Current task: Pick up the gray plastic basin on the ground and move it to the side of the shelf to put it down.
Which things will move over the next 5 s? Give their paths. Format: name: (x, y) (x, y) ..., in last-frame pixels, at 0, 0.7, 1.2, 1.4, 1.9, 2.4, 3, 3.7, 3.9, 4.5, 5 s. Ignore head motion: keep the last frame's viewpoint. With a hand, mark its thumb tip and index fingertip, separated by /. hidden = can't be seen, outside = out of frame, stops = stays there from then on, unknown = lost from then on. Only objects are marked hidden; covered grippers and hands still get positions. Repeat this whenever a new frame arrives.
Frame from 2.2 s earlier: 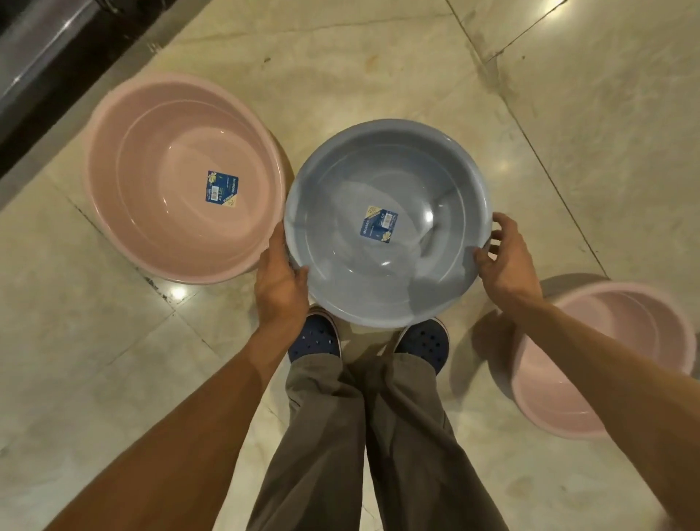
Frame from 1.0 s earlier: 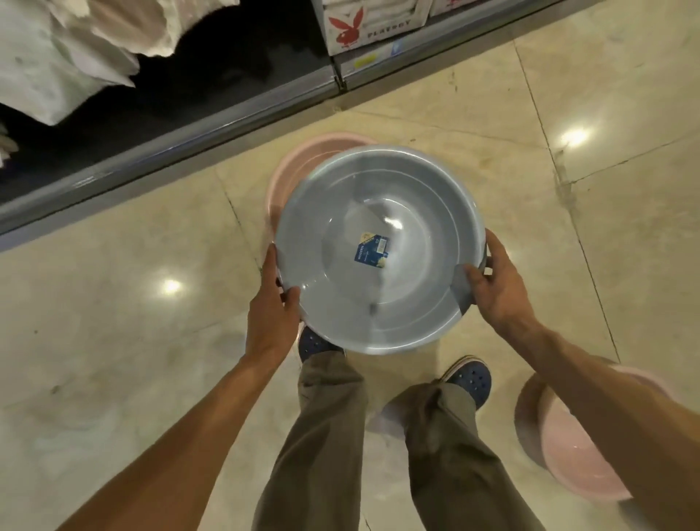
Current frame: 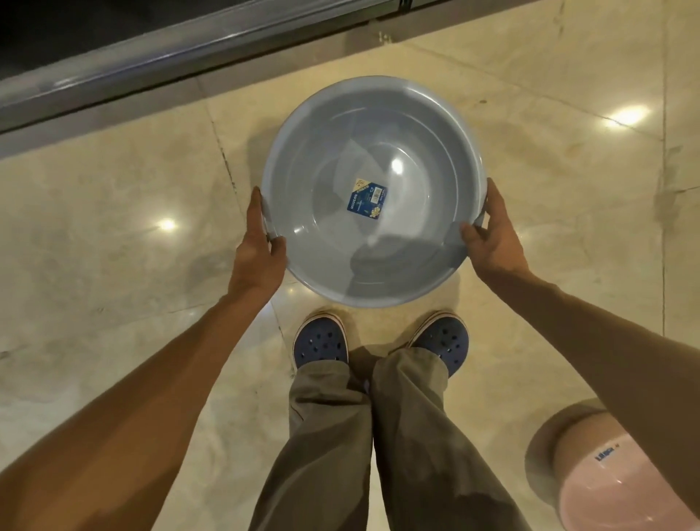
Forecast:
gray plastic basin: (374, 191) (452, 247) (690, 431) outside outside outside (660, 516) outside outside outside outside
left hand: (279, 237)/(251, 188) (342, 260)/(323, 188) (582, 384)/(644, 278) outside outside outside outside outside outside outside outside
right hand: (462, 221)/(474, 179) (560, 310)/(584, 260) outside outside outside outside outside outside outside outside outside

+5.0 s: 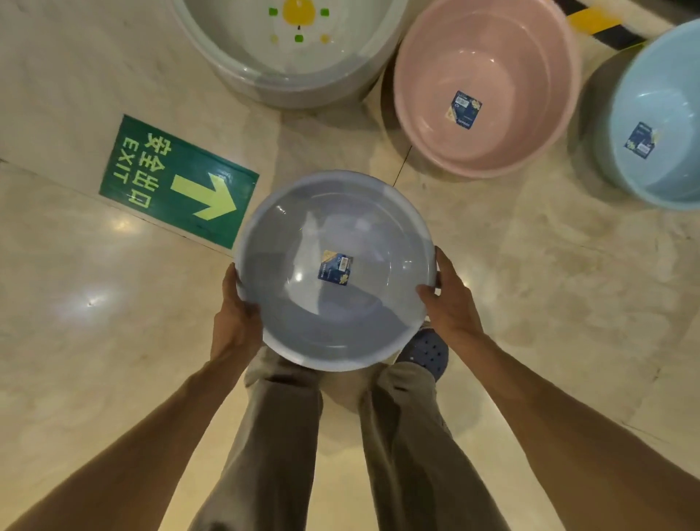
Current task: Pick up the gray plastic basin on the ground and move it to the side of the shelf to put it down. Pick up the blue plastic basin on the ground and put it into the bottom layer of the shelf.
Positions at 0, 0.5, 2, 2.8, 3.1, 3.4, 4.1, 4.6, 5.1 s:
gray plastic basin: (335, 270) (337, 265) (535, 83) (491, 64) (491, 64) (491, 64) (491, 64) (491, 64) hidden
light blue plastic basin: (662, 118) (662, 118) (662, 118) (662, 118) (662, 118) (662, 118) outside outside (510, 79)
left hand: (254, 299)/(239, 261) (268, 289)/(250, 252) (462, 94)/(416, 59) (488, 87)/(459, 26) (640, 51)/outside (690, 85)/outside (677, 62)/outside outside (464, 130)/(417, 86)
right hand: (426, 287)/(435, 247) (414, 293)/(425, 253) (653, 89)/(657, 44) (619, 64)/(628, 31) (690, 94)/outside outside outside outside (640, 57)/outside

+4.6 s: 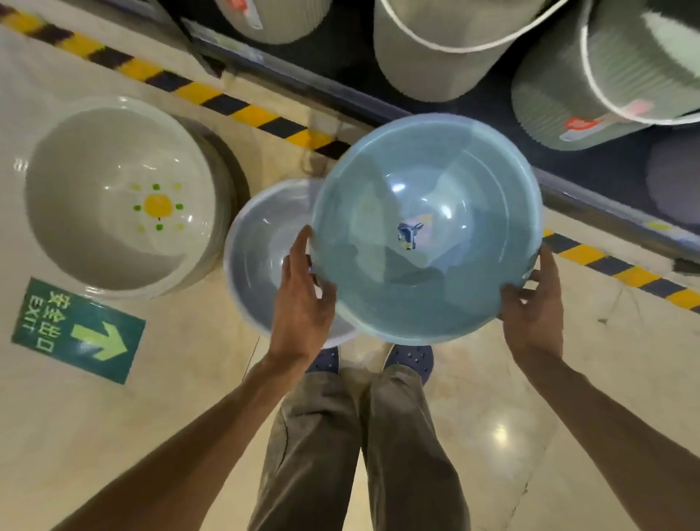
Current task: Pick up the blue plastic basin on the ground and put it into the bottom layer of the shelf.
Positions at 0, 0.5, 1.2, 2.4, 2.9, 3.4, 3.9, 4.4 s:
light blue plastic basin: (427, 228) (313, 273) (311, 260) (268, 307) outside (23, 207) (90, 192) (99, 196)
left hand: (342, 270)/(311, 226) (257, 336)/(217, 304) (258, 312)/(224, 280) (171, 369)/(142, 331) outside outside (21, 258)/outside (34, 268)/(9, 248)
right hand: (509, 285)/(542, 242) (396, 279)/(399, 234) (379, 271)/(389, 234) (360, 300)/(364, 249) (126, 259)/(98, 192) (110, 157)/(113, 113) (158, 154)/(159, 122) (162, 158)/(166, 134)

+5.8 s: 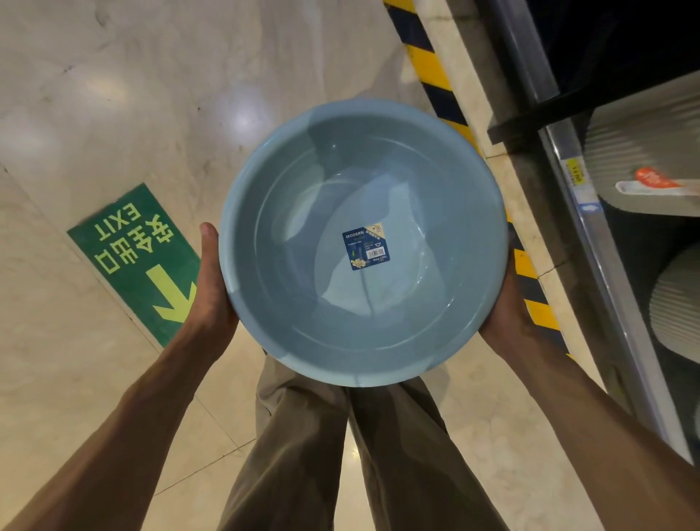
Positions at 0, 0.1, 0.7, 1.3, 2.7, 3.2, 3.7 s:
light blue plastic basin: (363, 242) (363, 235) (156, 27) hidden hidden outside outside
left hand: (207, 229)/(276, 235) (200, 217)/(273, 228) outside unknown
right hand: (488, 241)/(457, 233) (499, 231)/(459, 225) outside unknown

